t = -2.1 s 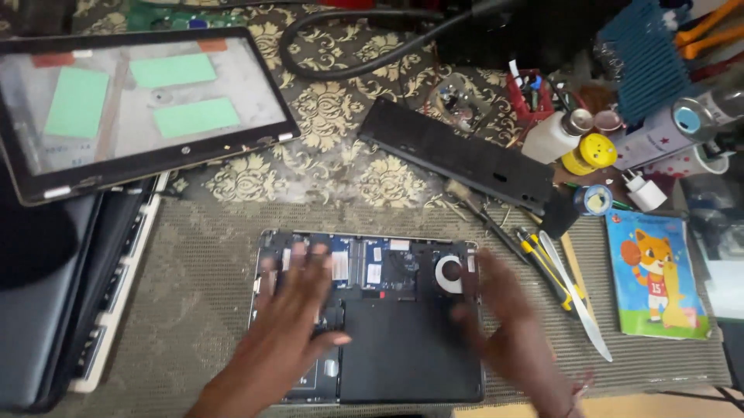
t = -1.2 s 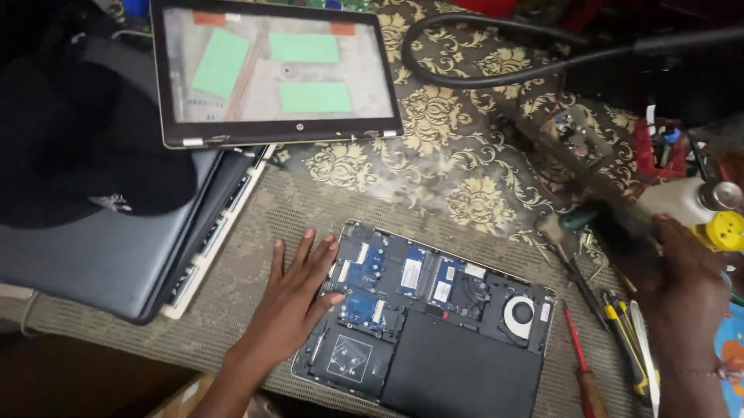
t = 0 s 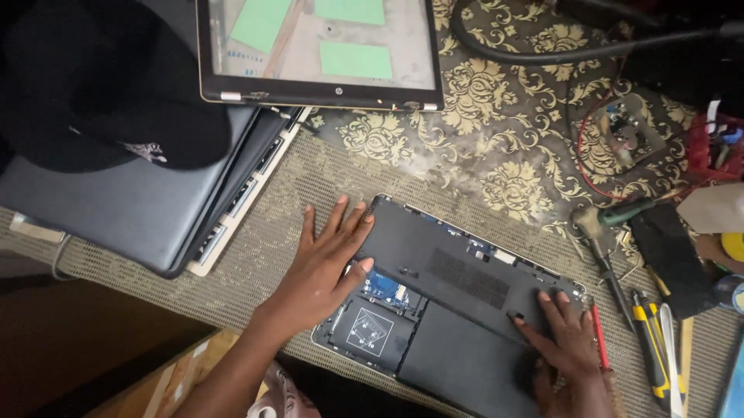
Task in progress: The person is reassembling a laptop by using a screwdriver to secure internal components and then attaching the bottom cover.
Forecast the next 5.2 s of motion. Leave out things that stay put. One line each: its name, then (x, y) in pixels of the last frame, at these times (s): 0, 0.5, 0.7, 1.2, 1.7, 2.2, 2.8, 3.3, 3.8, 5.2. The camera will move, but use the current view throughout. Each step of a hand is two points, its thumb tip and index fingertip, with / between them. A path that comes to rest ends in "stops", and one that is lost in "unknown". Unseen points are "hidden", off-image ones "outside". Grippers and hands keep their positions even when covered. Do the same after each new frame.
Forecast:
long black laptop cover panel: (465, 267) (467, 268) (471, 268) (471, 262) (470, 261) (474, 263) (507, 268) (676, 305) (474, 269) (478, 261)
left hand: (372, 264)/(373, 211) (383, 262)/(380, 210) (384, 265)/(381, 212) (388, 261)/(391, 208) (388, 261)/(390, 208) (388, 263)/(388, 208) (412, 262)/(418, 192) (469, 341)/(480, 291) (412, 212)/(432, 208) (417, 258)/(429, 205)
right hand: (546, 367)/(520, 320) (538, 330)/(553, 288) (548, 319)/(558, 286) (555, 301)/(561, 274) (553, 293)/(562, 266) (532, 318)/(558, 276) (566, 326)/(586, 298) (480, 356)/(485, 341) (651, 358)/(647, 345) (527, 309)/(553, 268)

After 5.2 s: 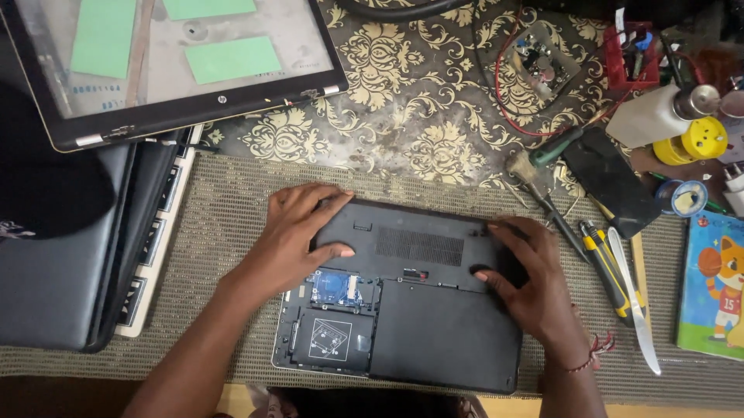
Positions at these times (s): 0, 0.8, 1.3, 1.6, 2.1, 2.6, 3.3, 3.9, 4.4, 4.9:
left hand: (352, 256)/(351, 197) (351, 262)/(349, 209) (349, 254)/(355, 193) (349, 250)/(355, 194) (349, 242)/(351, 194) (364, 264)/(369, 202) (381, 273)/(387, 220) (372, 265)/(388, 231) (379, 281)/(386, 214) (380, 273)/(384, 211)
right hand: (475, 275)/(490, 228) (495, 276)/(516, 234) (497, 272)/(506, 223) (494, 271)/(496, 227) (474, 289)/(490, 224) (478, 291)/(489, 238) (402, 392)/(424, 308) (459, 334)/(473, 281) (475, 287)/(491, 228) (477, 283)/(486, 226)

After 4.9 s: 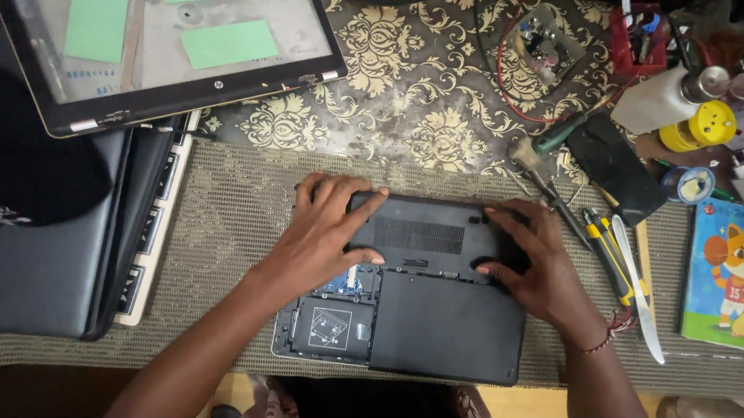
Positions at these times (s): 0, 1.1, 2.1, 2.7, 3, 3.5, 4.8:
long black laptop cover panel: (413, 230) (427, 233) (416, 232) (415, 236) (409, 233) (415, 236) (406, 327)
laptop base with exposed components: (403, 284) (403, 284) (403, 284) (403, 284) (403, 284) (406, 287) (396, 356)
left hand: (380, 259)/(383, 196) (377, 251)/(390, 196) (391, 254)/(399, 197) (426, 238)/(415, 168) (403, 227)/(399, 176) (330, 204)/(316, 184) (267, 287)/(280, 281)
right hand: (479, 269)/(487, 211) (525, 258)/(531, 212) (473, 262)/(483, 208) (471, 268)/(480, 210) (471, 267)/(481, 210) (478, 262)/(492, 214) (599, 317)/(562, 308)

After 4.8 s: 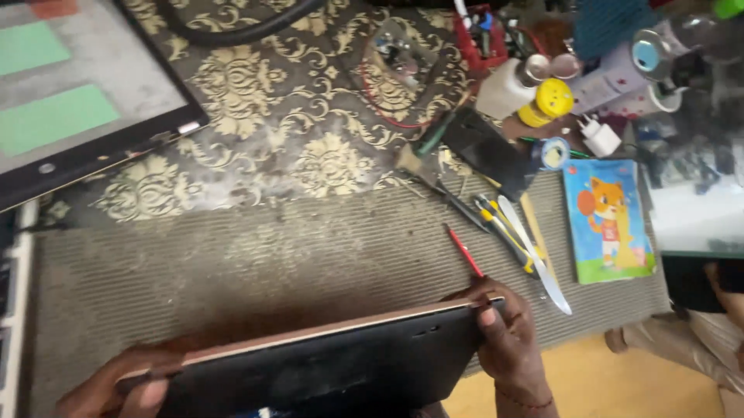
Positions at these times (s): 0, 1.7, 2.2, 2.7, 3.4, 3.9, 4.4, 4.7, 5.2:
long black laptop cover panel: (320, 374) outside outside outside outside outside outside outside (285, 403)
laptop base with exposed components: (325, 401) outside outside outside outside outside (283, 416) (295, 414) outside
left hand: (164, 377)/(182, 363) outside outside/(147, 405) outside (257, 415)/outside (251, 417)/outside outside outside (236, 398)/outside

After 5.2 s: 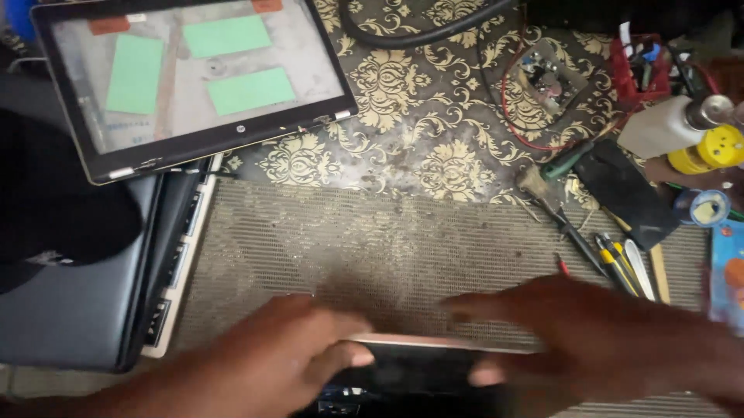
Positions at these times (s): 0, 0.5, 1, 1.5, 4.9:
long black laptop cover panel: (413, 374) (432, 371) (439, 375) (523, 393) (320, 416)
laptop base with exposed components: (409, 399) (415, 400) (417, 399) (484, 404) (352, 408)
left hand: (373, 355)/(346, 377) (435, 369)/(402, 354) (460, 351)/(419, 371) (507, 367)/(473, 369) outside/(270, 403)
right hand: (478, 377)/(443, 326) (571, 351)/(545, 356) (533, 355)/(564, 374) (567, 368)/(532, 350) unknown

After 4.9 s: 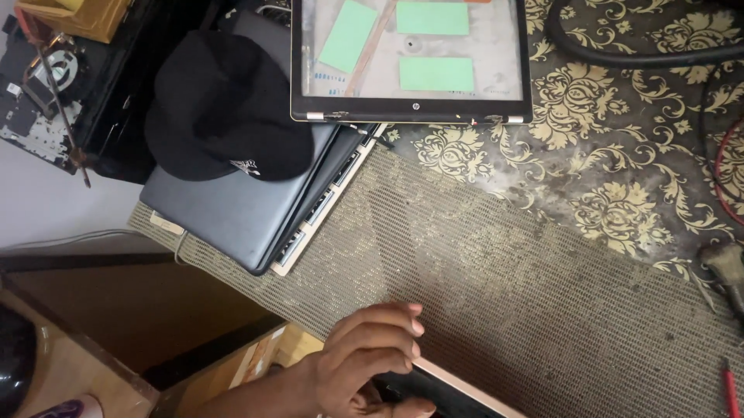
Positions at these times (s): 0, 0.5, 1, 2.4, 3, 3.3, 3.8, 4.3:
long black laptop cover panel: (459, 403) (453, 407) outside (546, 324) (539, 322) (535, 336) (535, 322) (534, 325)
laptop base with exposed components: (453, 408) (448, 413) outside (505, 360) stops
left hand: (436, 414)/(414, 367) (428, 409)/(407, 375) (436, 357)/(433, 342) (549, 328)/(570, 288) (539, 330)/(568, 300) (539, 331)/(569, 302) (535, 328)/(571, 300) (528, 325)/(569, 299)

